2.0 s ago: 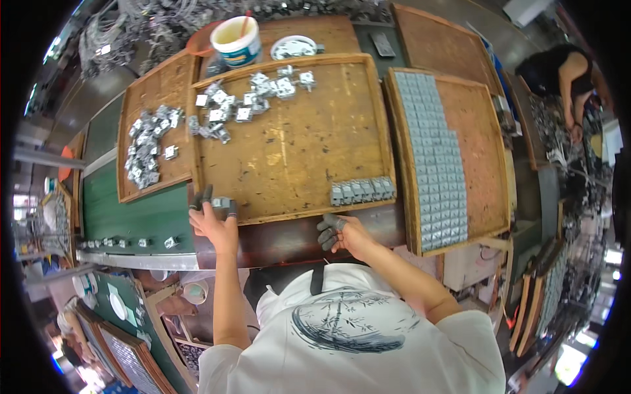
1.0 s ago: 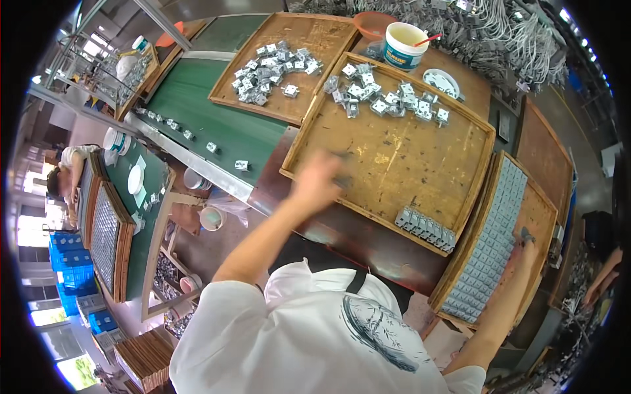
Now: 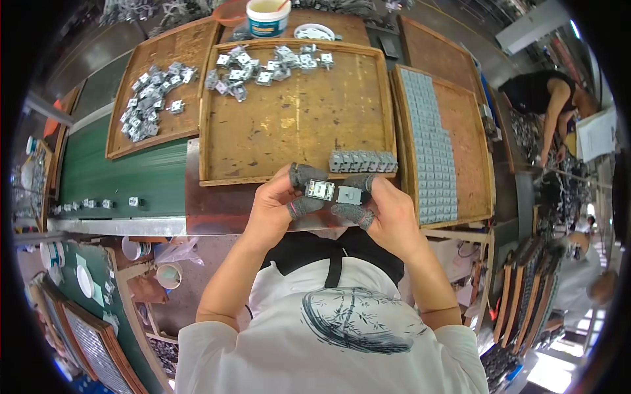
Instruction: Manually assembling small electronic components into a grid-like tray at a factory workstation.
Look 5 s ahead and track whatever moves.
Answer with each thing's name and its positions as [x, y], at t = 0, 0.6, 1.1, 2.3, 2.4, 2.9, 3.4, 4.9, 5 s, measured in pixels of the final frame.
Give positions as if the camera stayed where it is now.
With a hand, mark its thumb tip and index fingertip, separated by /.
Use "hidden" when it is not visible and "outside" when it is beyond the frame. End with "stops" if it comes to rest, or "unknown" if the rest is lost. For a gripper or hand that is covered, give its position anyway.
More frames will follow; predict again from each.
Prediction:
small metal switch component: [319, 190] [356, 187] [367, 197] [329, 162] stops
small metal switch component: hidden hidden hidden hidden [256, 66] [301, 98] [351, 180] [317, 163] [319, 162]
small gray cover: [349, 195] [365, 190] hidden hidden hidden hidden hidden hidden hidden
small gray cover: hidden hidden hidden [459, 137] [461, 134] [415, 161] [357, 189] hidden hidden
left hand: [319, 204]/[319, 176] [345, 206]/[355, 175] [365, 216]/[369, 173] [284, 112]/[277, 94] [268, 90]/[266, 73] [294, 112]/[292, 93] [340, 196]/[342, 173] [301, 179]/[316, 157] [302, 173]/[312, 151]
right hand: [348, 207]/[361, 191] [372, 201]/[374, 189] [363, 208]/[374, 195] [458, 129]/[457, 130] [463, 126]/[460, 126] [411, 158]/[414, 147] [364, 198]/[369, 184] [448, 146]/[444, 142] [447, 145]/[444, 141]

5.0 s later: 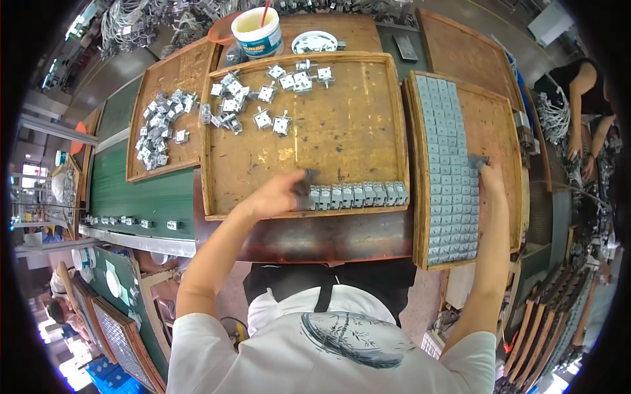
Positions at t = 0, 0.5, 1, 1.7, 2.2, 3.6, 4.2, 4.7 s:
small metal switch component: [281, 125] [290, 124] [319, 238] [336, 242] [344, 244] [302, 198] stops
small metal switch component: [173, 226] [173, 226] [173, 226] [173, 226] [173, 226] [192, 230] [286, 247] [333, 242]
small gray cover: [475, 162] [459, 176] [345, 236] [343, 247] hidden hidden hidden hidden
small gray cover: hidden hidden hidden hidden hidden [419, 194] [334, 243] [345, 235]
left hand: [301, 204]/[314, 179] [286, 141]/[289, 121] [318, 245]/[324, 220] [335, 255]/[333, 214] [338, 263]/[349, 229] [192, 221]/[189, 221] [291, 248]/[289, 220] [331, 249]/[335, 219]
right hand: [475, 162]/[472, 156] [460, 173]/[461, 158] [353, 245]/[357, 230] [346, 255]/[357, 244] [346, 259]/[357, 243] [417, 190]/[419, 174] [337, 251]/[338, 235] [353, 244]/[356, 235]

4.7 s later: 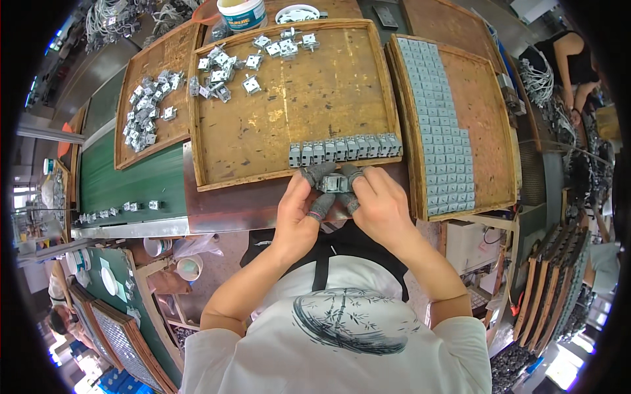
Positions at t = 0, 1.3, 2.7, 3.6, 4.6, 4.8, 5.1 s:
small metal switch component: [332, 183] [285, 159] stops
small metal switch component: [251, 85] [251, 85] [324, 189] [341, 189] [275, 160] stops
small metal switch component: [154, 205] [154, 205] [154, 205] [154, 205] [154, 205] [154, 205] [179, 203]
small gray cover: hidden [466, 136] [343, 191] [346, 196] hidden hidden hidden
small gray cover: hidden hidden hidden hidden [468, 143] [473, 140] [476, 127]
left hand: [330, 200]/[331, 167] [273, 169]/[286, 148] [319, 203]/[327, 173] [340, 210]/[340, 160] [272, 169]/[281, 149] [260, 174]/[262, 149] [181, 196]/[170, 196]
right hand: [352, 193]/[354, 182] [463, 131]/[460, 129] [351, 201]/[355, 185] [340, 197]/[360, 181] [466, 140]/[463, 135] [474, 134]/[472, 131] [480, 125]/[479, 115]

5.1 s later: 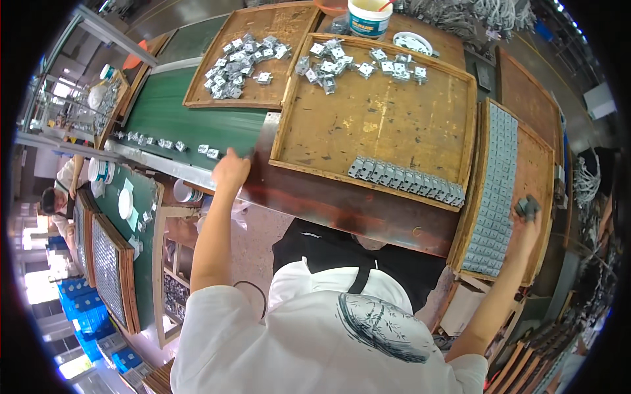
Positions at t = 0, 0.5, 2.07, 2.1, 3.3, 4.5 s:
small metal switch component: [242, 163] [369, 181] [337, 158] [333, 156] [349, 163] [349, 163]
small metal switch component: hidden hidden hidden hidden [327, 97] [399, 209]
small gray cover: [525, 208] [421, 212] hidden hidden hidden hidden
small gray cover: hidden hidden hidden hidden [507, 222] [393, 218]
left hand: [243, 157]/[231, 152] [353, 192]/[356, 164] [330, 169]/[338, 147] [318, 163]/[328, 143] [321, 107]/[314, 96] [382, 224]/[395, 181]
right hand: [528, 207]/[530, 198] [417, 216]/[422, 199] [501, 214]/[506, 212] [512, 219]/[516, 217] [514, 220]/[511, 210] [389, 229]/[406, 220]

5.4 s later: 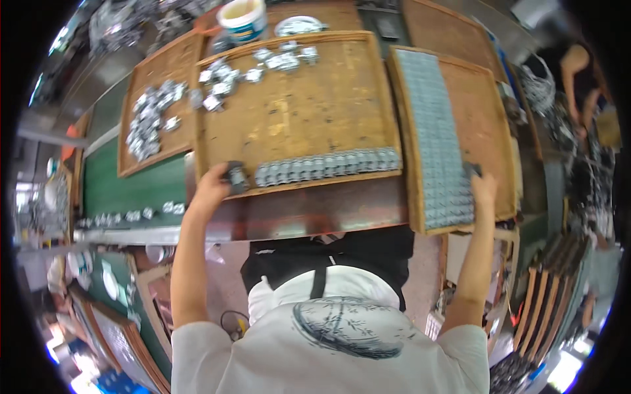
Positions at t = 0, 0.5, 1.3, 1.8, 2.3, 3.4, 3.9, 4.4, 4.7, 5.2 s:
small metal switch component: [178, 209] [178, 209] [263, 202] [319, 201] [331, 217] [239, 182] stops
small metal switch component: [168, 207] [168, 207] [168, 207] [168, 207] [168, 207] [168, 207] [181, 199] [289, 216] [311, 209] [322, 208]
small gray cover: [471, 171] [489, 168] [317, 204] [329, 201] hidden hidden hidden hidden hidden hidden
small gray cover: hidden hidden hidden hidden hidden [492, 173] [396, 167] [323, 210] [329, 208] [330, 214]
left hand: [230, 188]/[237, 168] [211, 179]/[204, 164] [267, 214]/[263, 185] [323, 221]/[316, 183] [337, 235]/[330, 196] [194, 189]/[187, 175] [192, 195]/[188, 183] [300, 224]/[301, 194] [310, 219]/[314, 196] [330, 224]/[318, 181]
right hand: [470, 169]/[476, 170] [483, 163]/[485, 161] [321, 215]/[320, 197] [335, 212]/[340, 204] [325, 235]/[337, 217] [490, 171]/[490, 163] [397, 164]/[397, 149] [331, 221]/[334, 204] [342, 221]/[345, 210] [325, 217]/[338, 194]

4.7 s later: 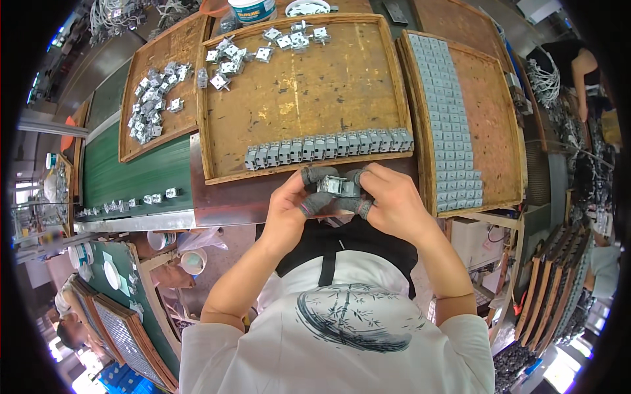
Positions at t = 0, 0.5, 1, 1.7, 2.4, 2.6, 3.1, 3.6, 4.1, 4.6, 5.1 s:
small metal switch component: [331, 184] [340, 185] [296, 181] [243, 160] [239, 161] [239, 161] [239, 161] [239, 161] [239, 161] [239, 161] hidden
small metal switch component: [171, 193] [171, 193] [171, 193] [171, 193] [193, 185] [295, 193] [318, 194] [310, 188] [321, 188] [320, 197] [249, 169]
small gray cover: hidden hidden hidden [485, 171] [392, 152] [333, 168] [343, 182] [338, 184] [335, 188] hidden hidden
left hand: [326, 196]/[330, 173] [345, 204]/[336, 158] [301, 193]/[297, 161] [242, 167]/[249, 142] [196, 186]/[191, 173] [289, 198]/[294, 174] [313, 202]/[321, 177] [308, 203]/[304, 174] [318, 203]/[320, 175] [335, 216]/[317, 168] [260, 177]/[256, 156]
right hand: [358, 200]/[363, 188] [342, 195]/[355, 172] [384, 177]/[394, 161] [482, 173]/[483, 165] [399, 145]/[392, 139] [333, 154]/[328, 150] [336, 192]/[334, 171] [337, 195]/[342, 170] [345, 201]/[348, 185] [320, 211]/[327, 183] [404, 172]/[408, 160]

